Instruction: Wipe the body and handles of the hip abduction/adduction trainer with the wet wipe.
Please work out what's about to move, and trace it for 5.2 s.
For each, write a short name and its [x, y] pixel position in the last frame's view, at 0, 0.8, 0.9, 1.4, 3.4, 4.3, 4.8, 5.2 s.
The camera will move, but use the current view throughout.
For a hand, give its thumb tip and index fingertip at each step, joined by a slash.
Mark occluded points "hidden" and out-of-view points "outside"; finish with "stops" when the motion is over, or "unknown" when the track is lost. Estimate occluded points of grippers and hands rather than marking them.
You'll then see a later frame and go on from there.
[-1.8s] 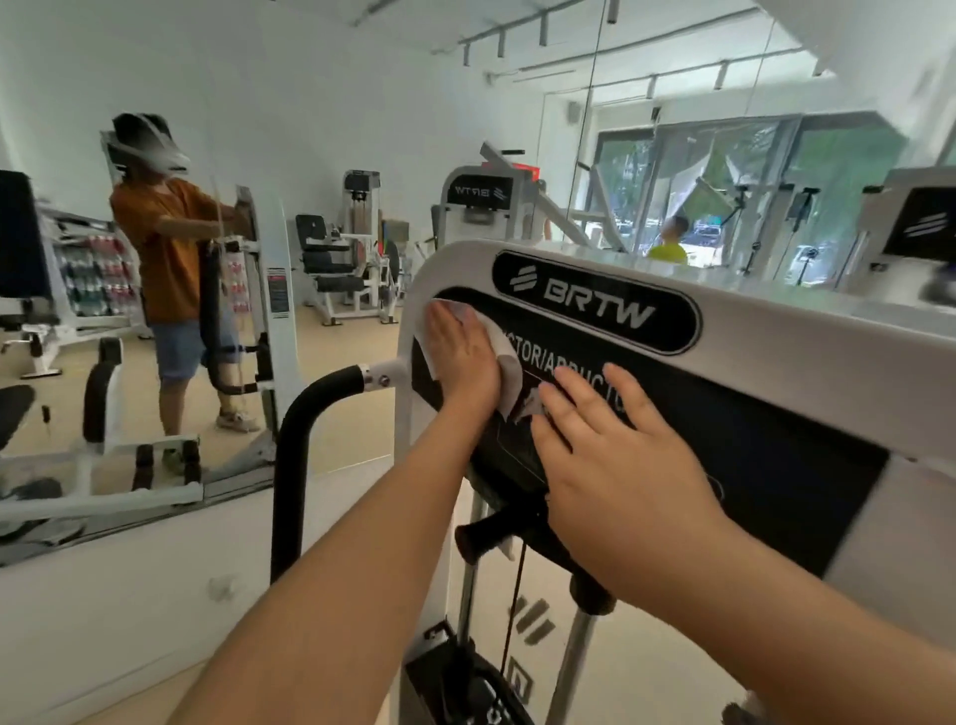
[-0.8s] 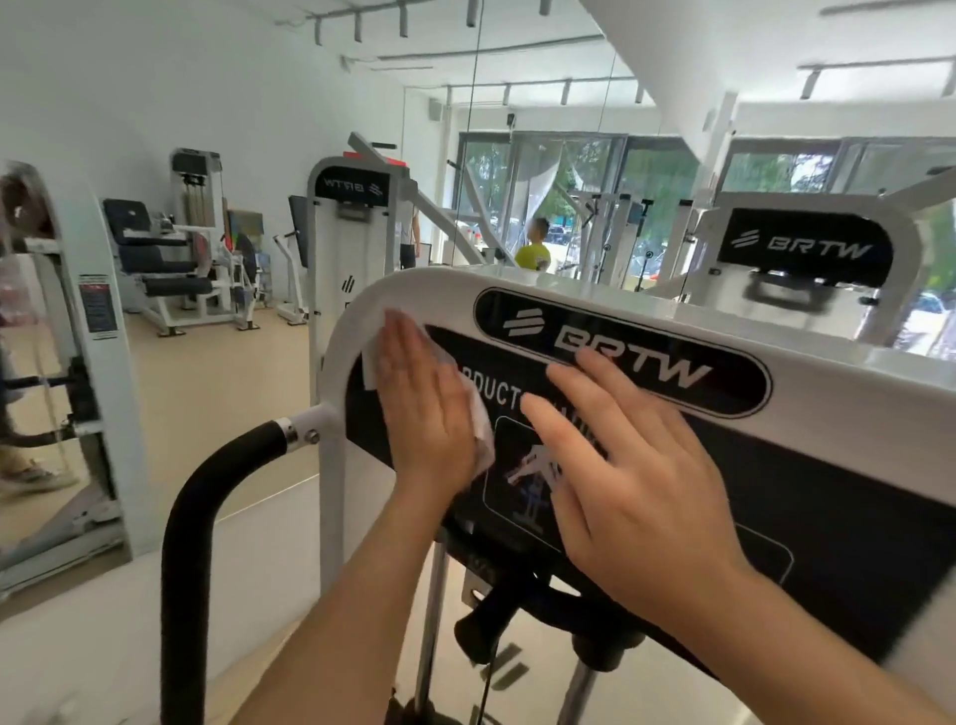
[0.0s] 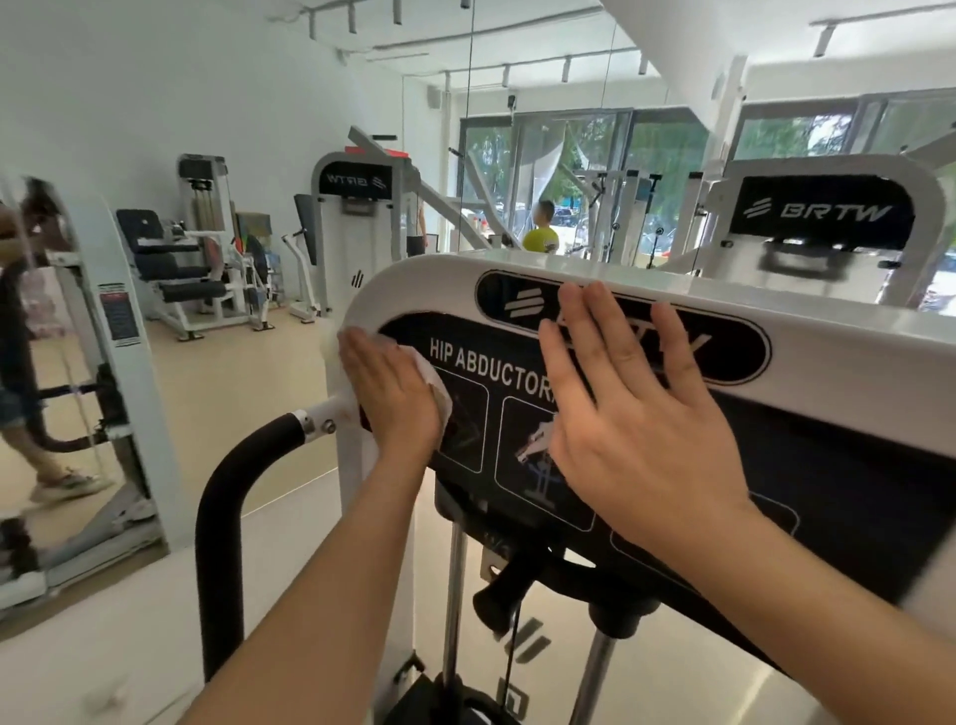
white wet wipe: [411, 386] [467, 482] [475, 496] [521, 575] [409, 353] [343, 373] [551, 419] [561, 375]
right hand: [564, 404]/[570, 311] [735, 529]/[703, 436] [741, 544]/[703, 458] [639, 595]/[594, 497] [377, 390]/[405, 319] [333, 397]/[313, 331] [528, 439]/[538, 337] [530, 402]/[546, 294]

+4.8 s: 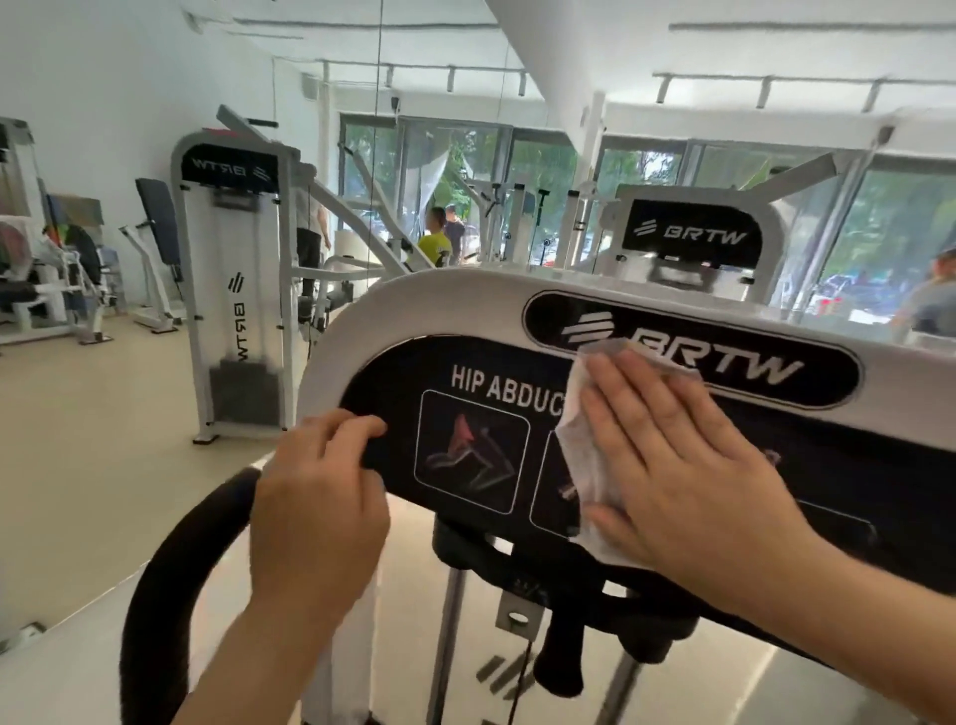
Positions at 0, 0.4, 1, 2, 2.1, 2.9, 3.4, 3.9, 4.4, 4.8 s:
white wet wipe: [615, 448] [637, 402] [941, 554] outside outside outside outside outside outside outside
left hand: [356, 468]/[367, 422] [530, 519]/[542, 408] [767, 590]/[747, 485] outside outside outside outside outside outside outside
right hand: [580, 471]/[597, 360] [597, 432]/[622, 315] [858, 554]/[916, 437] outside outside outside outside outside outside outside

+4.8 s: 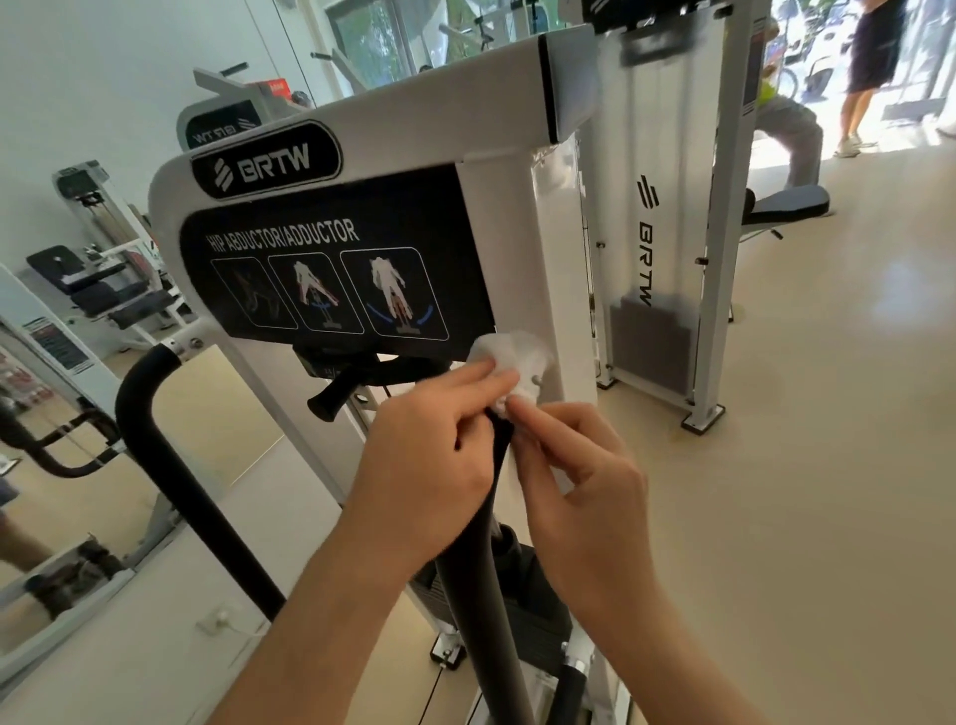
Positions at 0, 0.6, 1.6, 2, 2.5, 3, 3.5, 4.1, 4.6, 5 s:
white wet wipe: [508, 371] [523, 382] [549, 438] [615, 467] [594, 421] [581, 477] [569, 470] [560, 542] [570, 628] [563, 622]
left hand: [490, 401]/[513, 352] [532, 431]/[535, 377] [512, 415]/[506, 399] [590, 487]/[572, 449] [570, 386]/[507, 372] [610, 469]/[518, 426] [576, 437]/[501, 426] [597, 535]/[541, 525] [621, 666]/[577, 625] [589, 664]/[564, 622]
right hand: [520, 432]/[511, 387] [543, 476]/[534, 395] [559, 446]/[541, 424] [640, 459]/[619, 430] [604, 445]/[584, 428] [603, 469]/[592, 469] [615, 495]/[600, 493] [604, 542]/[590, 528] [605, 609]/[592, 606] [593, 618]/[597, 620]

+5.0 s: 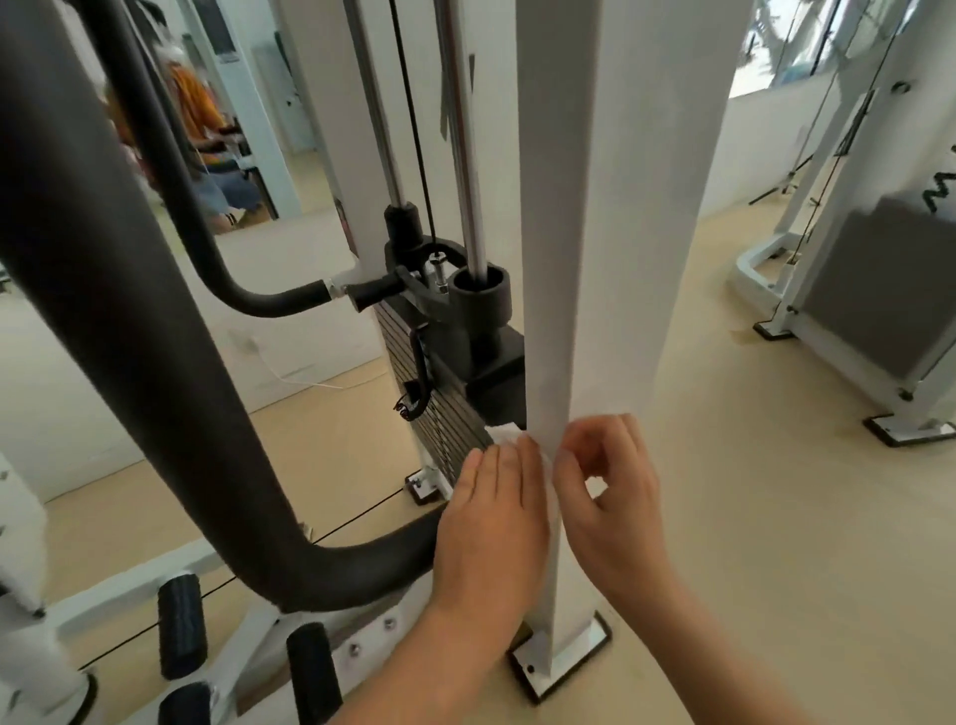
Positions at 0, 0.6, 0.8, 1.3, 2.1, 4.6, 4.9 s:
white wet wipe: [515, 448] [516, 488] [533, 479] [585, 555] [619, 486] [611, 570] [618, 530]
left hand: [523, 527]/[516, 447] [487, 551]/[502, 481] [521, 525]/[529, 468] [535, 608]/[594, 575] [579, 455]/[587, 462] [616, 552]/[599, 535] [621, 569]/[613, 550]
right hand: [558, 449]/[561, 447] [566, 478]/[561, 476] [569, 499]/[566, 488] [604, 491]/[581, 498] [617, 514]/[630, 463] [593, 565]/[587, 539] [571, 572]/[587, 534]

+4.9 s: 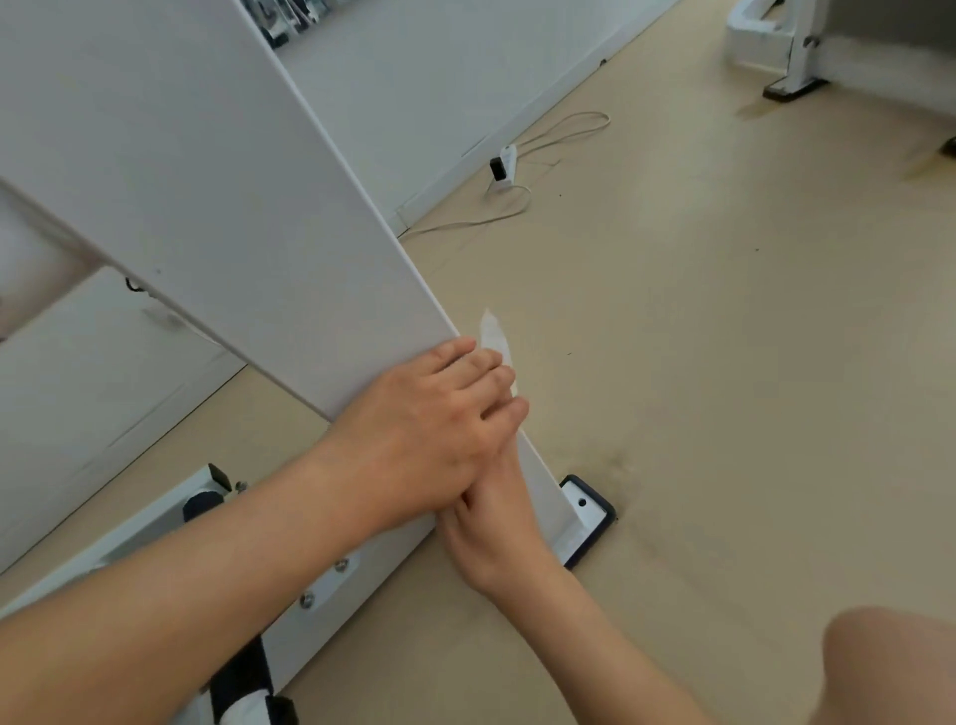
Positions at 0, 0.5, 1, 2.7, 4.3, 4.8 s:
white wet wipe: [496, 359] [505, 498] hidden [419, 253] [375, 211] [472, 380]
left hand: [494, 415]/[503, 395] [520, 409]/[507, 401] [537, 490]/[536, 464] [402, 231]/[385, 248] [358, 185]/[297, 170] unknown
right hand: [426, 443]/[445, 380] [495, 440]/[480, 433] [528, 492]/[522, 481] [431, 278]/[377, 227] [338, 229]/[312, 203] unknown

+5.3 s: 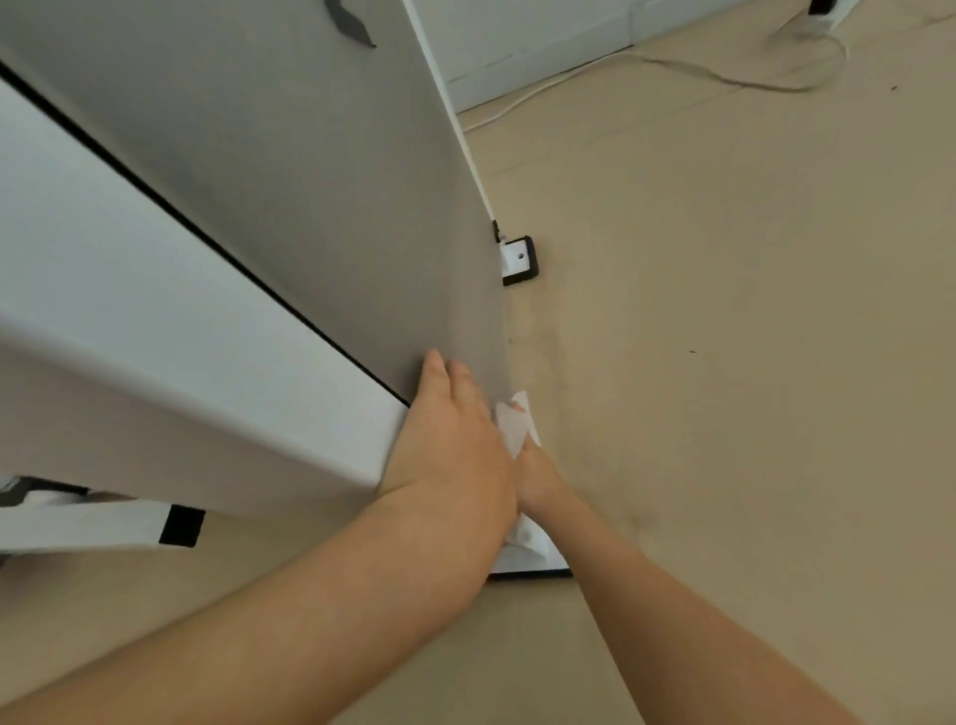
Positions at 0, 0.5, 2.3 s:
white wet wipe: [518, 448] [508, 380] [33, 99]
left hand: [493, 448]/[491, 376] [472, 347]/[452, 290] unknown
right hand: [492, 442]/[497, 406] [475, 354]/[492, 338] [7, 109]/outside

